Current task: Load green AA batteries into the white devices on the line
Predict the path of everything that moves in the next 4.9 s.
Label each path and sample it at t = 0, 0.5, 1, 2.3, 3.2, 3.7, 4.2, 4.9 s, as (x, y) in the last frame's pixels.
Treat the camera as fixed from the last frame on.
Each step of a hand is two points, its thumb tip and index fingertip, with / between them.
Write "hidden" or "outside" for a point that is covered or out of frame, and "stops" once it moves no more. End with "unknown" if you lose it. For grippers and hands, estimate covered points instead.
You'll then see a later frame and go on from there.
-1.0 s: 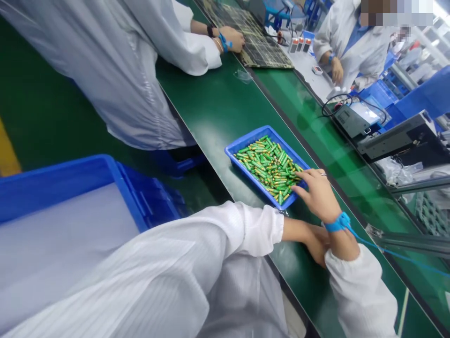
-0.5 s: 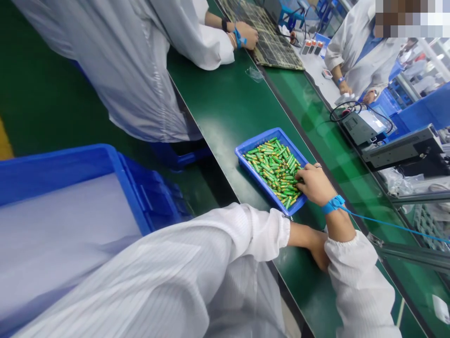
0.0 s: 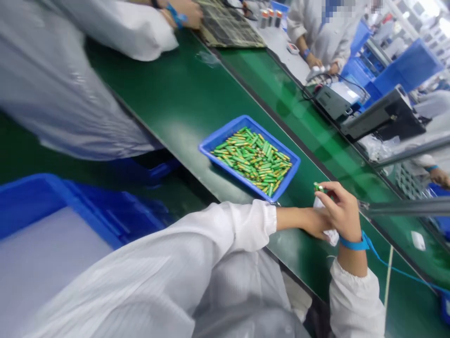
white square device: (319, 202) (319, 202) (319, 202) (319, 202) (319, 202) (319, 202) (319, 202) (326, 212)
white square device: (332, 236) (334, 237) (337, 238) (338, 240) (335, 248) (337, 250) (347, 270) (350, 264)
pair of green batteries: (319, 187) (333, 242) (334, 241) (336, 242) (331, 253) (333, 253) (340, 268) (341, 267)
left hand: (327, 237)/(333, 229) (328, 247)/(336, 232) (328, 248)/(336, 232) (328, 249)/(338, 234) (321, 255)/(337, 245) (323, 258)/(340, 248) (329, 273)/(344, 265) (328, 227)/(338, 214)
right hand: (316, 191)/(316, 188) (335, 246)/(331, 243) (336, 246)/(331, 248) (339, 251)/(333, 240) (337, 252)/(332, 250) (328, 263)/(332, 246) (336, 264)/(337, 250) (345, 267)/(344, 251)

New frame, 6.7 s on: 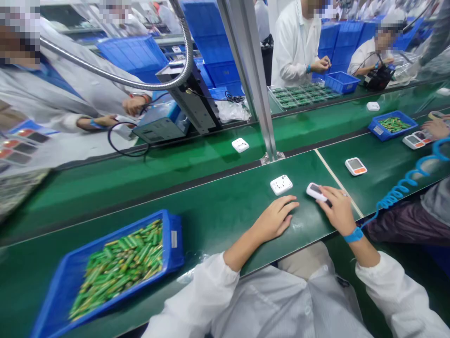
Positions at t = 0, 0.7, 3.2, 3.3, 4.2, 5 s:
white square device: (318, 193) (329, 169) hidden hidden hidden hidden
white square device: (281, 185) (281, 185) hidden hidden (238, 199) (231, 199)
pair of green batteries: hidden hidden (178, 212) (216, 190) (251, 194) (252, 192)
left hand: (290, 216)/(300, 204) (250, 200)/(253, 189) unknown
right hand: (319, 198)/(317, 188) (271, 168)/(272, 164) (166, 212)/(173, 204) (209, 189)/(215, 182) (252, 194)/(249, 193) (257, 196)/(248, 191)

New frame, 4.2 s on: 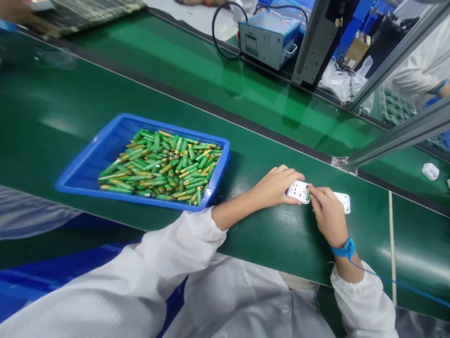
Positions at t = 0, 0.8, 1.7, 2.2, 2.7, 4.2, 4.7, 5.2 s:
white square device: (299, 192) (299, 190) (300, 190) (301, 190) (311, 198) (426, 238) (428, 231) (428, 231)
left hand: (300, 205)/(303, 182) (300, 202)/(303, 180) (301, 202)/(303, 182) (300, 201)/(302, 184) (299, 204)/(309, 186) (306, 213)/(319, 205) (303, 207)/(311, 205) (304, 211)/(309, 211)
right hand: (312, 196)/(305, 188) (312, 200)/(305, 186) (309, 195)/(312, 186) (306, 204)/(299, 197) (310, 196)/(315, 181) (405, 235)/(407, 223) unknown

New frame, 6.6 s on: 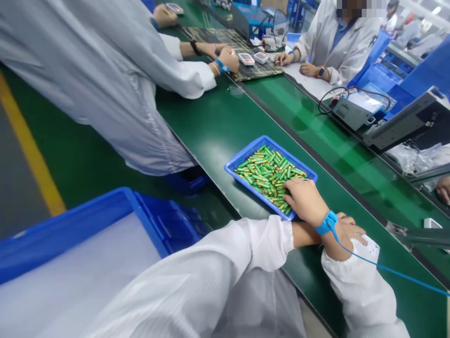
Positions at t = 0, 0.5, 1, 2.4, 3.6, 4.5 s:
pair of green batteries: hidden hidden (285, 190) (355, 230) (351, 229) (360, 239)
right hand: (285, 196)/(283, 194) (283, 193)/(279, 194) (288, 196)/(281, 187) (355, 233)/(351, 227) (350, 239)/(340, 230) (362, 245)/(356, 233)

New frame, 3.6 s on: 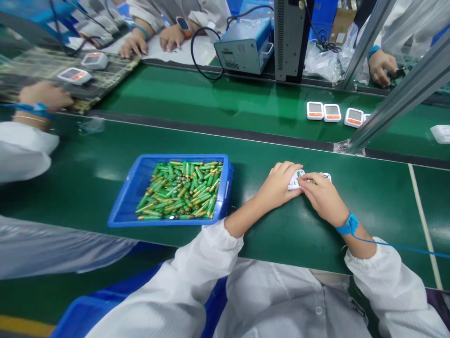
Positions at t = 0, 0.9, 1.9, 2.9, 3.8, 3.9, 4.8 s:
white square device: (296, 179) (299, 181) (301, 185) stops
pair of green batteries: (300, 177) (307, 183) (308, 185) (312, 183) (313, 184) (314, 188) (314, 183)
left hand: (303, 188)/(304, 169) (307, 194)/(308, 168) (309, 198)/(311, 175) (312, 197)/(312, 175) (311, 199)/(310, 186) (312, 201)/(311, 187) (314, 198)/(309, 175)
right hand: (303, 187)/(292, 185) (312, 186)/(301, 180) (311, 183)/(306, 182) (316, 178)/(315, 177) (311, 185)/(318, 185) (312, 183)/(319, 184) (319, 175)/(321, 174)

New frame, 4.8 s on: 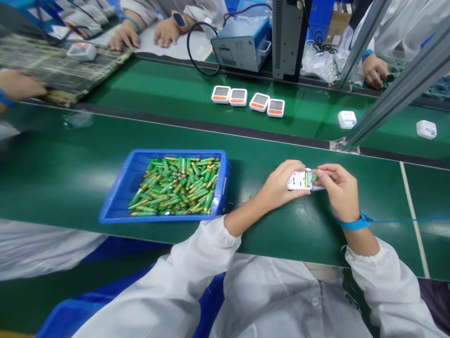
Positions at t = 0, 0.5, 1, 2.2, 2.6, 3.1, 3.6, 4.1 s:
white square device: (300, 179) (299, 180) (301, 180) (311, 186) (421, 190) (418, 187) stops
white square device: (347, 119) (347, 119) (347, 119) (347, 119) (347, 119) (314, 104) (335, 158) (311, 216)
white square device: (426, 129) (426, 129) (426, 129) (426, 129) (426, 129) (397, 115) (390, 121) (371, 195)
pair of green batteries: (311, 178) (309, 180) (309, 180) (321, 187) hidden hidden hidden hidden
left hand: (311, 193)/(306, 171) (311, 194)/(308, 173) (310, 196)/(306, 182) (314, 203)/(317, 177) (302, 145)/(302, 129) (289, 120)/(289, 109) (290, 164)/(292, 144) (299, 189)/(298, 167)
right hand: (316, 171)/(317, 170) (313, 176)/(309, 176) (310, 176)/(312, 167) (323, 192)/(310, 182) (420, 198)/(417, 185) (369, 132)/(372, 127) (364, 128)/(373, 120) (357, 187)/(353, 170)

